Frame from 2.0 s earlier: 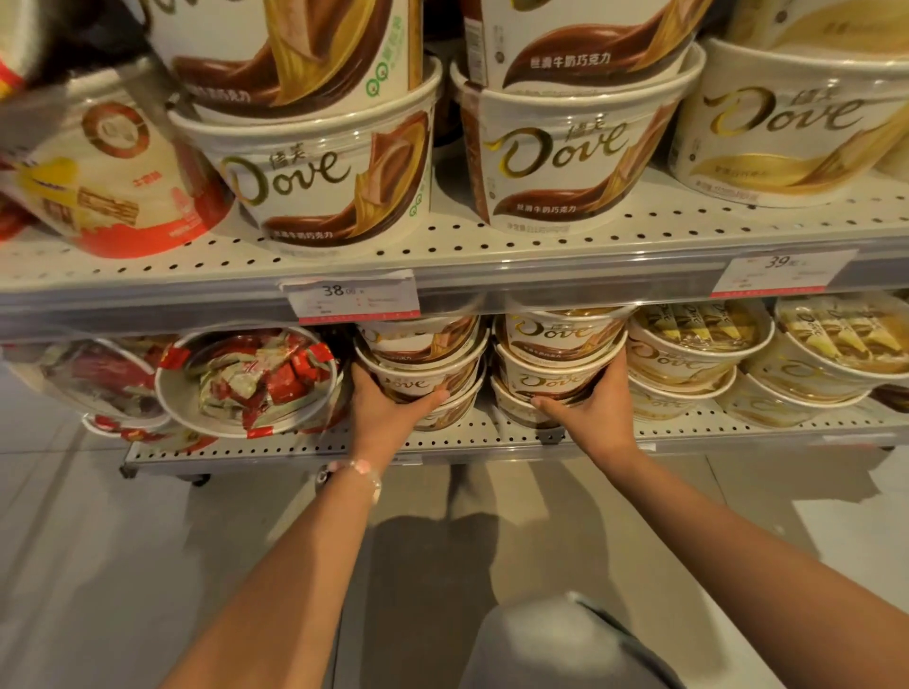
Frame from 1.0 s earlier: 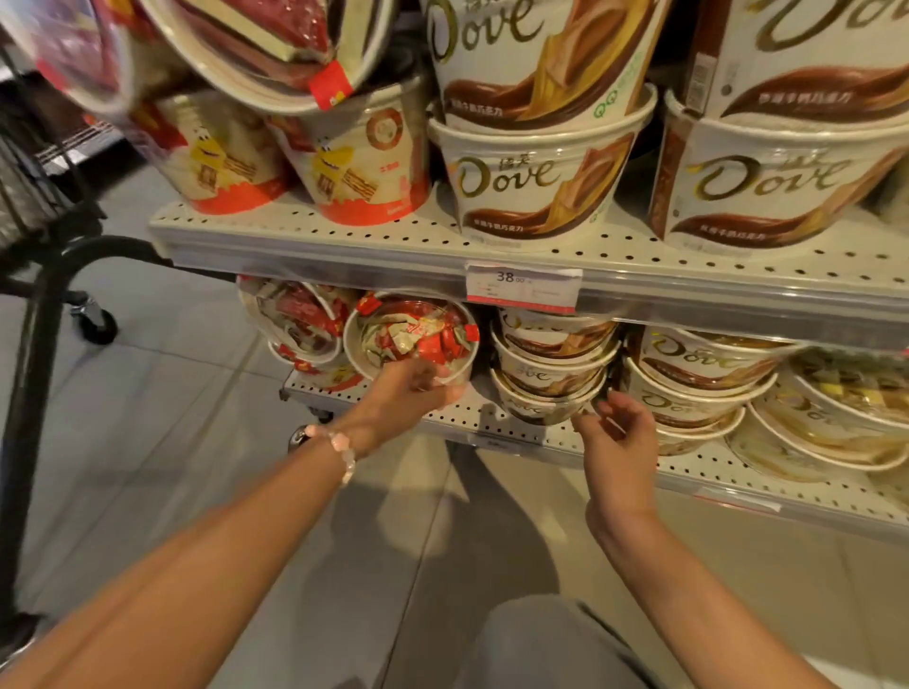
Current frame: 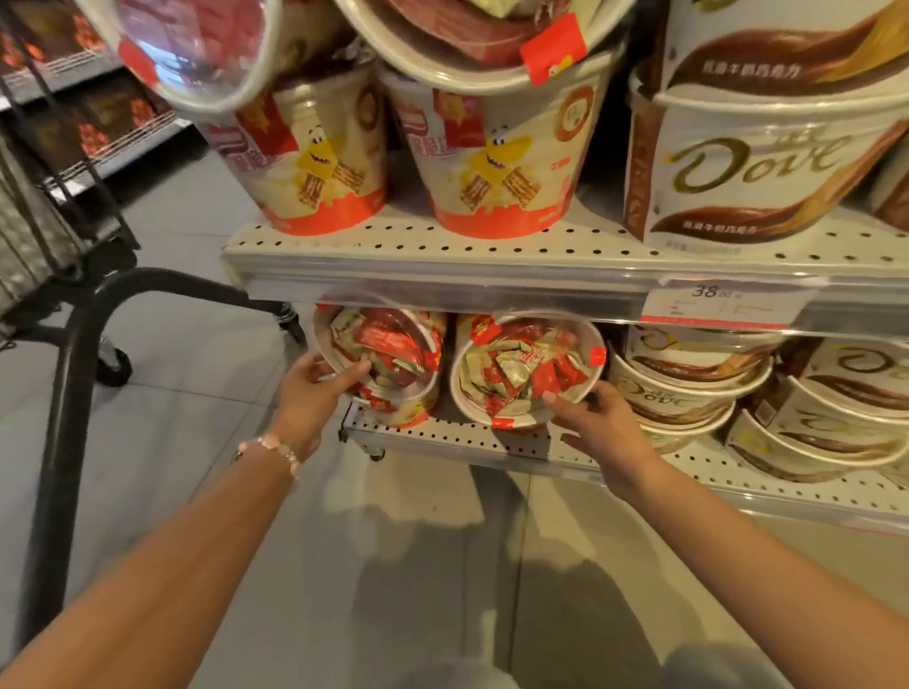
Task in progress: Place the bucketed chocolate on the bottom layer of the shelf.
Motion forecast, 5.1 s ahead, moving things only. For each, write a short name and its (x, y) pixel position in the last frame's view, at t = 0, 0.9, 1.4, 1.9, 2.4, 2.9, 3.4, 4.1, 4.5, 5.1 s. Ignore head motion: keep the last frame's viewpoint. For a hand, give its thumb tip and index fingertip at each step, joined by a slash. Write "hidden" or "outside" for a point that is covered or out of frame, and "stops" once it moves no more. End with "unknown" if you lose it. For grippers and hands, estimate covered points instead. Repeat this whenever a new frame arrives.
cream and red wafer tub with clear lid: (381, 349) (386, 346) (375, 346) (370, 344) (364, 352) (368, 350) (364, 348) (350, 344) stops
cream and red wafer tub with clear lid: (527, 367) (530, 365) (533, 362) (529, 358) (520, 348) (515, 346) (511, 347) (499, 347) stops
cream and red wafer tub with clear lid: (206, 40) (206, 40) (206, 40) (206, 40) (206, 40) (206, 40) (206, 40) (206, 40) outside outside
cream and red wafer tub with clear lid: (483, 28) (483, 28) (483, 28) (483, 28) (483, 28) (483, 28) (483, 28) (483, 28) outside outside
left hand: (371, 365)/(353, 355) (343, 310)/(331, 321) (374, 382)/(336, 330) (402, 376)/(355, 319) (402, 395)/(371, 334) (411, 389)/(352, 337) (408, 391)/(351, 338) (249, 239)/(189, 205) (183, 5)/(164, 40) outside
right hand: (541, 394)/(558, 380) (580, 338)/(587, 361) (578, 403)/(591, 364) (504, 410)/(563, 340) (506, 407)/(550, 354) (486, 386)/(554, 352) (481, 392)/(546, 356) (500, 255)/(550, 180) outside outside

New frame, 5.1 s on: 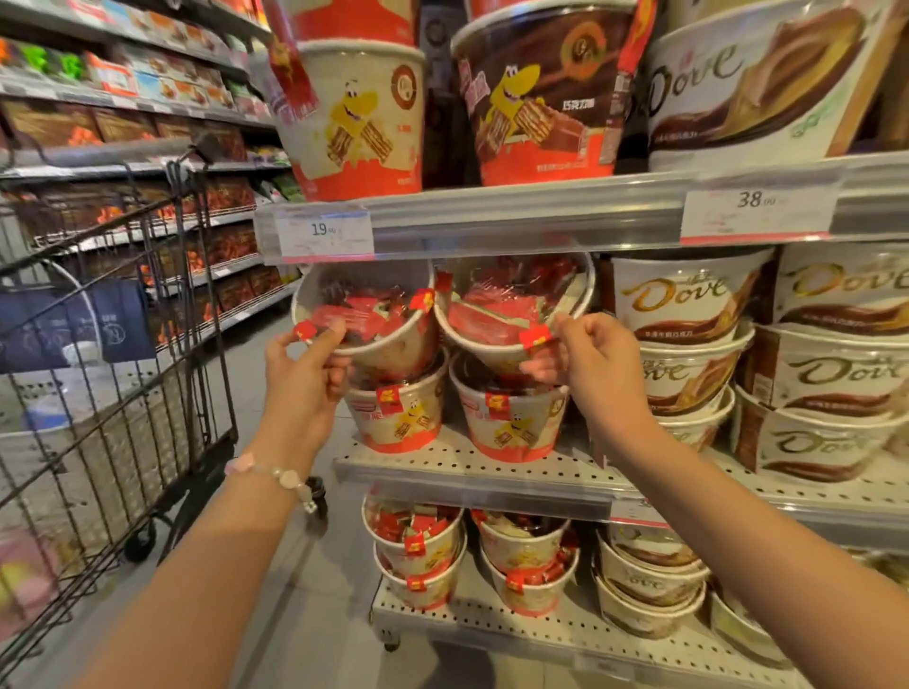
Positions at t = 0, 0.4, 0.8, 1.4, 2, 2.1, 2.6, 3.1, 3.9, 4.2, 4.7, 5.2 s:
cream and red wafer tub with clear lid: (369, 320) (379, 335) (377, 336) (378, 330) (378, 331) (379, 329) (383, 325) stops
cream and red wafer tub with clear lid: (514, 313) (517, 331) (518, 329) (525, 326) (523, 323) (523, 325) (524, 323) (518, 320) (519, 320) (528, 318) (521, 321) (520, 320)
left hand: (340, 324)/(316, 327) (337, 303)/(326, 309) (322, 297)/(310, 311) (416, 376)/(328, 325) (416, 376)/(332, 327) (416, 372)/(333, 326) (394, 376)/(332, 329) (417, 363)/(338, 332) (406, 377)/(355, 330) (408, 377)/(364, 336) (402, 365)/(353, 346) (410, 362)/(351, 331)
right hand: (557, 315)/(546, 334) (555, 280)/(534, 304) (556, 311)/(556, 319) (511, 377)/(583, 325) (477, 370)/(572, 324) (475, 371)/(572, 325) (477, 372)/(572, 324) (488, 373)/(563, 323) (483, 365)/(544, 335) (506, 361)/(546, 341) (490, 364)/(534, 337) (484, 366)/(538, 332)

